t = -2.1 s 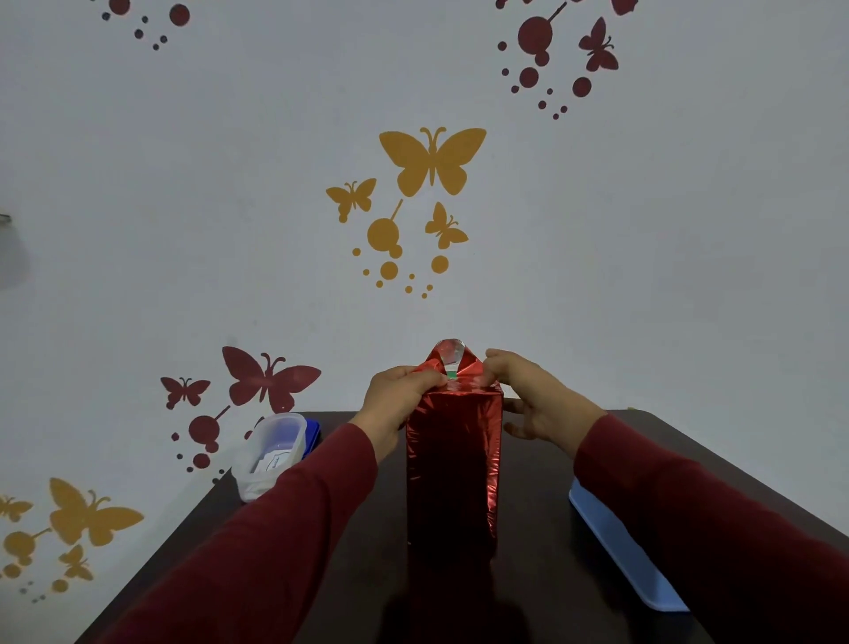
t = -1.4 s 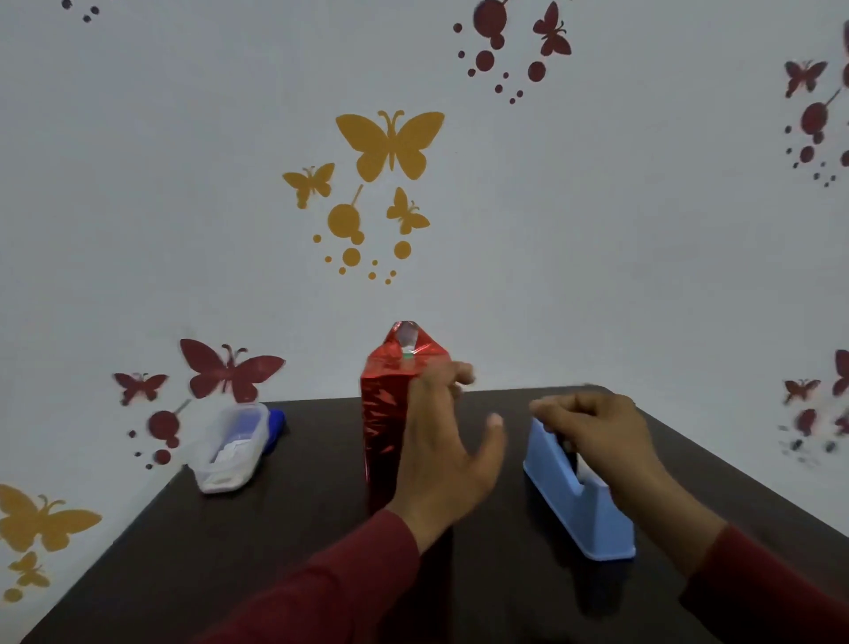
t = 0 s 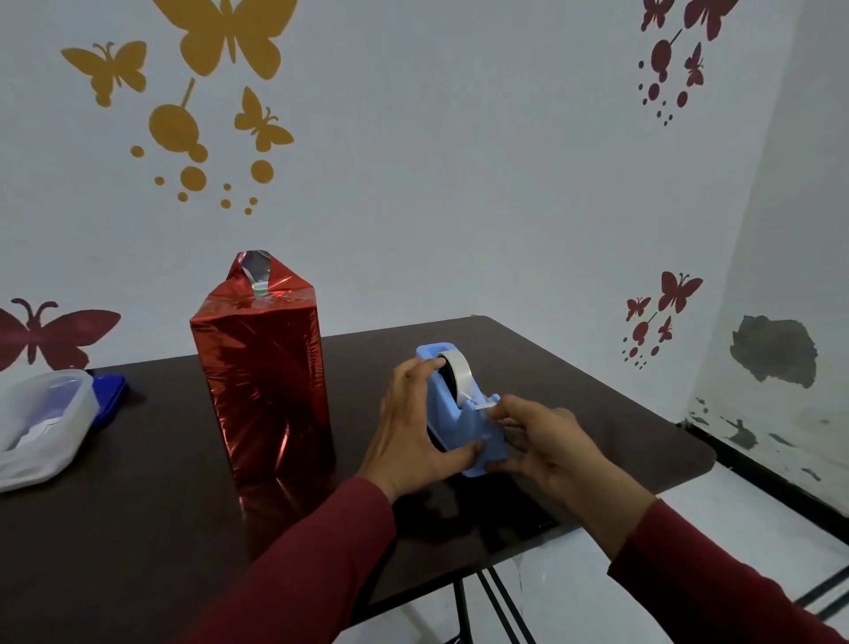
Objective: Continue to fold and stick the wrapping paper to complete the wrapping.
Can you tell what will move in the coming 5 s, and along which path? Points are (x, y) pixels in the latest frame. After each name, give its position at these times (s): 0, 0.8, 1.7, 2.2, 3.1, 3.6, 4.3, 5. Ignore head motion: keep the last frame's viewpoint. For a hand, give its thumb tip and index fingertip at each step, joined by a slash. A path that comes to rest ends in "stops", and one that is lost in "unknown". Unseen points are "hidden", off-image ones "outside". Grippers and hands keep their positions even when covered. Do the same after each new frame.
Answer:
strip of clear tape: (488, 409) (532, 408) (432, 314) (274, 292) (218, 304) (220, 306) hidden hidden
left hand: (481, 444)/(441, 363) (516, 403)/(526, 384) (417, 318)/(411, 294) (259, 288)/(248, 276) (196, 311)/(217, 305) (199, 295)/(223, 306) (213, 297)/(223, 308) (221, 305)/(219, 322)
right hand: (488, 420)/(485, 420) (542, 382)/(515, 395) (466, 330)/(459, 304) (299, 298)/(316, 246) (237, 288)/(223, 257) (236, 300)/(225, 263) (206, 295)/(214, 248) (246, 283)/(263, 253)

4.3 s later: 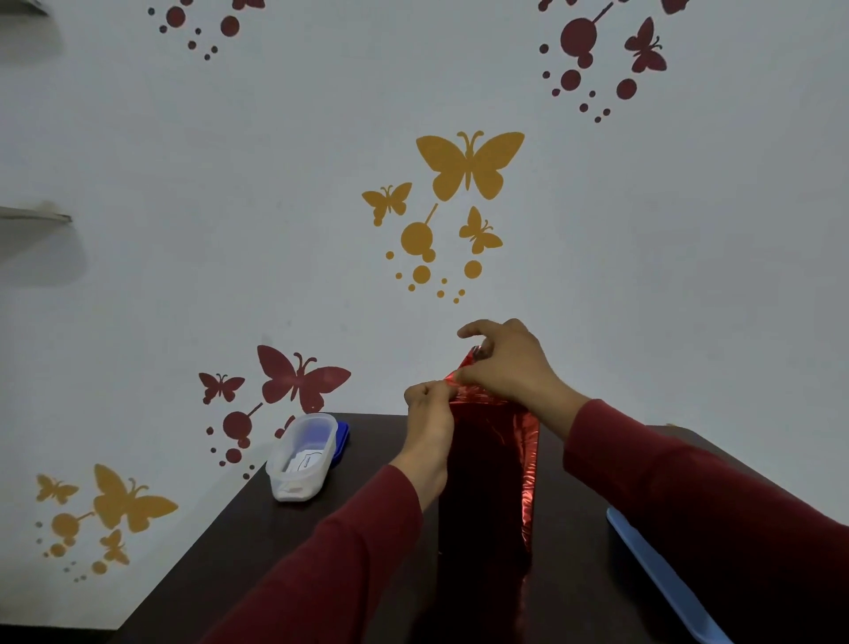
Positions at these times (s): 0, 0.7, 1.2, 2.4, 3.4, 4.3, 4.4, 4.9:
red foil-wrapped box: (488, 471) (493, 469) (489, 477) (472, 466) stops
strip of clear tape: hidden hidden hidden hidden (712, 529) (721, 545) (741, 580) (738, 591)
left hand: (459, 383)/(455, 390) (459, 389)/(449, 401) (446, 387)/(444, 354) (490, 365)/(491, 355) (744, 589)/(708, 477) (738, 602)/(688, 479) (741, 603)/(690, 482) (704, 569)/(704, 498)
right hand: (452, 380)/(456, 340) (479, 372)/(491, 348) (477, 415)/(481, 396) (507, 426)/(486, 379) (729, 525)/(760, 569) (717, 537)/(707, 546) (730, 552)/(713, 553) (738, 602)/(749, 638)

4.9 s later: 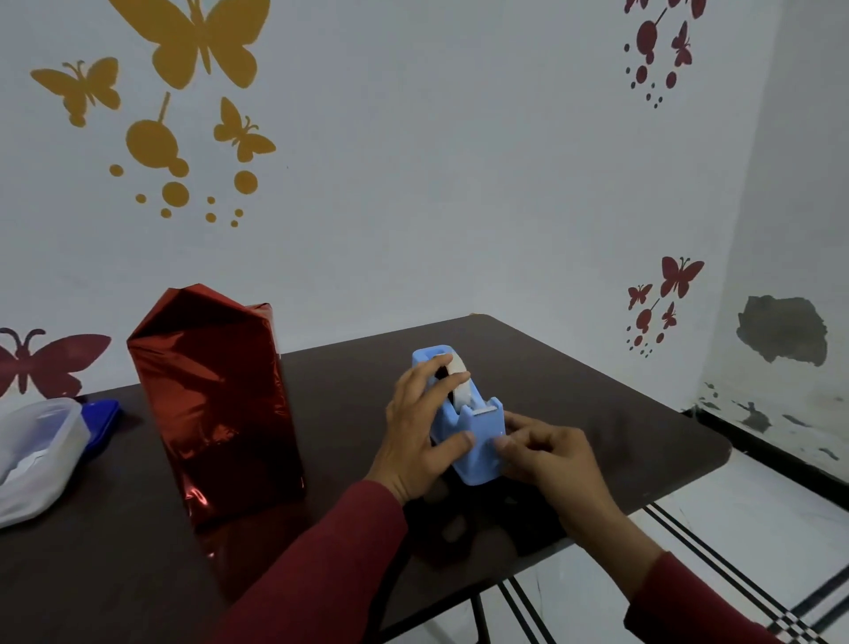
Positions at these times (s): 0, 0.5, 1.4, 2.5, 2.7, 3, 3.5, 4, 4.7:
red foil-wrapped box: (220, 405) (220, 405) (220, 405) (219, 417) (229, 415) stops
strip of clear tape: (494, 436) (522, 430) (510, 414) (227, 297) (240, 300) (229, 303) (214, 319) (201, 323) hidden
left hand: (468, 427)/(467, 369) (522, 422)/(515, 422) (502, 401)/(499, 391) (197, 299)/(185, 265) (220, 284)/(214, 295) (224, 302)/(216, 304) (190, 317)/(183, 318) (183, 329)/(175, 319) (183, 326)/(172, 309)
right hand: (494, 444)/(500, 468) (546, 406)/(513, 416) (517, 427)/(526, 398) (247, 283)/(305, 221) (253, 306)/(298, 239) (234, 271)/(293, 242) (248, 321)/(293, 251) (218, 264)/(236, 216) (206, 306)/(195, 268)

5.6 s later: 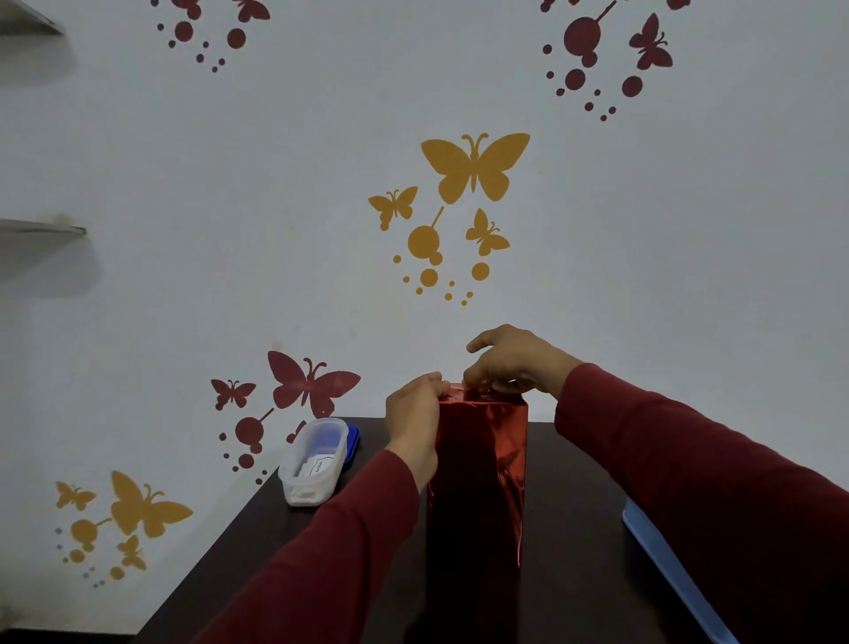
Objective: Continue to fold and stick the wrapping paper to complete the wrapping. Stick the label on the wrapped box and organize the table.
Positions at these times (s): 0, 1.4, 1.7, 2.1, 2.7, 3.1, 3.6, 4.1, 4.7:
red foil-wrapped box: (478, 478) (477, 476) (477, 469) (479, 488) (486, 516) stops
printed gift label sticker: hidden hidden hidden hidden hidden hidden hidden (321, 432) (332, 470)
left hand: (447, 389)/(446, 373) (438, 382)/(446, 397) (449, 465)/(432, 419) (440, 446)/(450, 453) (400, 462)/(400, 488) (311, 454)/(322, 443) (311, 470)/(326, 447) (309, 409)/(318, 409) (323, 467)/(333, 461)
right hand: (472, 387)/(467, 351) (497, 382)/(479, 363) (501, 428)/(509, 406) (506, 443)/(485, 456) (507, 460)/(502, 443) (350, 476)/(336, 464) (343, 502)/(335, 490) (347, 491)/(341, 480) (339, 475)/(341, 456)

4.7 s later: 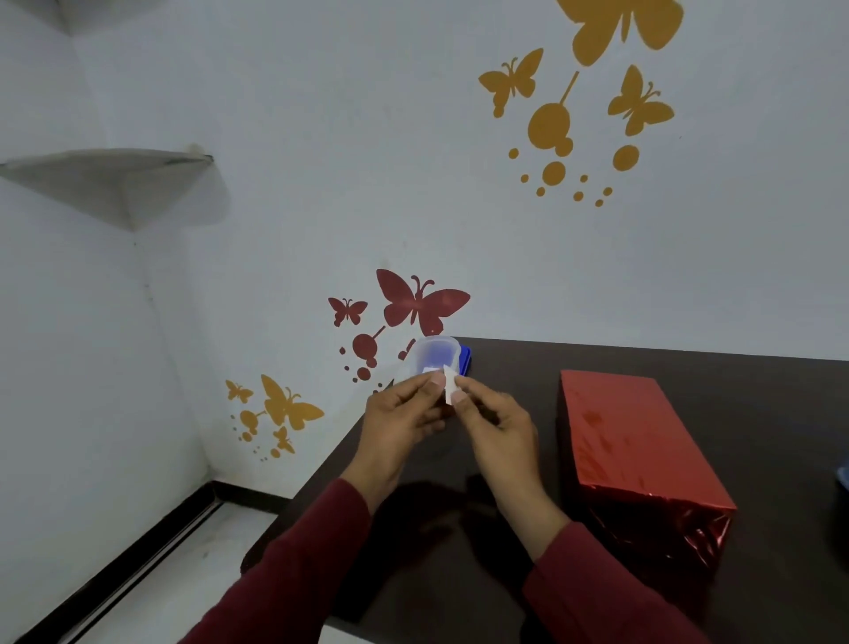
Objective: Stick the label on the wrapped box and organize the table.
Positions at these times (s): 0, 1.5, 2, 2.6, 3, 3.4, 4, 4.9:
printed gift label sticker: (447, 386) (441, 404) (436, 409) (413, 416) (400, 419) (511, 371) (623, 355) (616, 388)
white label backing paper: (450, 388) (444, 403) (440, 410) (471, 414) (446, 458) stops
left hand: (438, 382)/(447, 377) (440, 407)/(451, 403) (435, 403)/(440, 401) (386, 406)/(396, 409) (371, 405)/(377, 411) (464, 337)/(470, 352) (586, 352)/(573, 360) (582, 362)/(567, 377)
right hand: (455, 392)/(457, 373) (454, 409)/(445, 395) (445, 414)/(440, 399) (501, 407)/(493, 409) (475, 441)/(476, 391) (523, 361)/(511, 365) (648, 356)/(653, 356) (651, 374)/(659, 371)

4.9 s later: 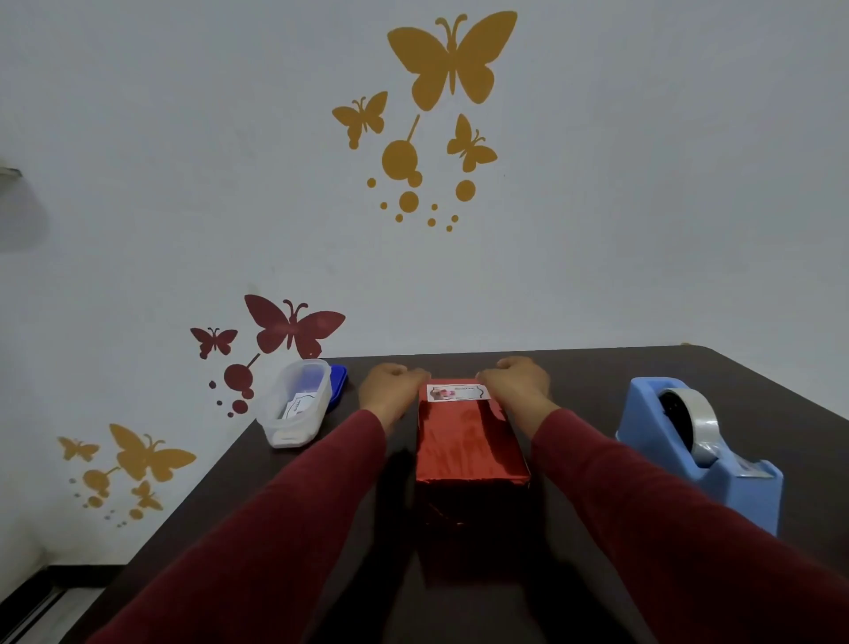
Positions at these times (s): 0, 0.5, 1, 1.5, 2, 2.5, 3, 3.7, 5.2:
translucent plastic container: (295, 404) (295, 404) (295, 404) (264, 394) (235, 391) (239, 357) (308, 317) (357, 345) (414, 376)
blue oval lid: (337, 382) (337, 382) (337, 382) (320, 386) (307, 373) (271, 330) (360, 295) (416, 317) (420, 365)
left hand: (431, 372)/(420, 386) (434, 388)/(435, 404) (314, 356)/(326, 363) (248, 385)/(252, 395) (231, 357)/(242, 373) (222, 288)/(250, 322) (311, 248)/(325, 281) (416, 256)/(384, 296) (379, 250)/(416, 329)
right hand: (486, 375)/(495, 371) (486, 382)/(484, 391) (378, 360)/(374, 363) (324, 365)/(334, 368) (306, 379)/(316, 370) (237, 317)/(257, 289) (306, 289)/(343, 253) (394, 277)/(396, 261) (439, 258)/(406, 311)

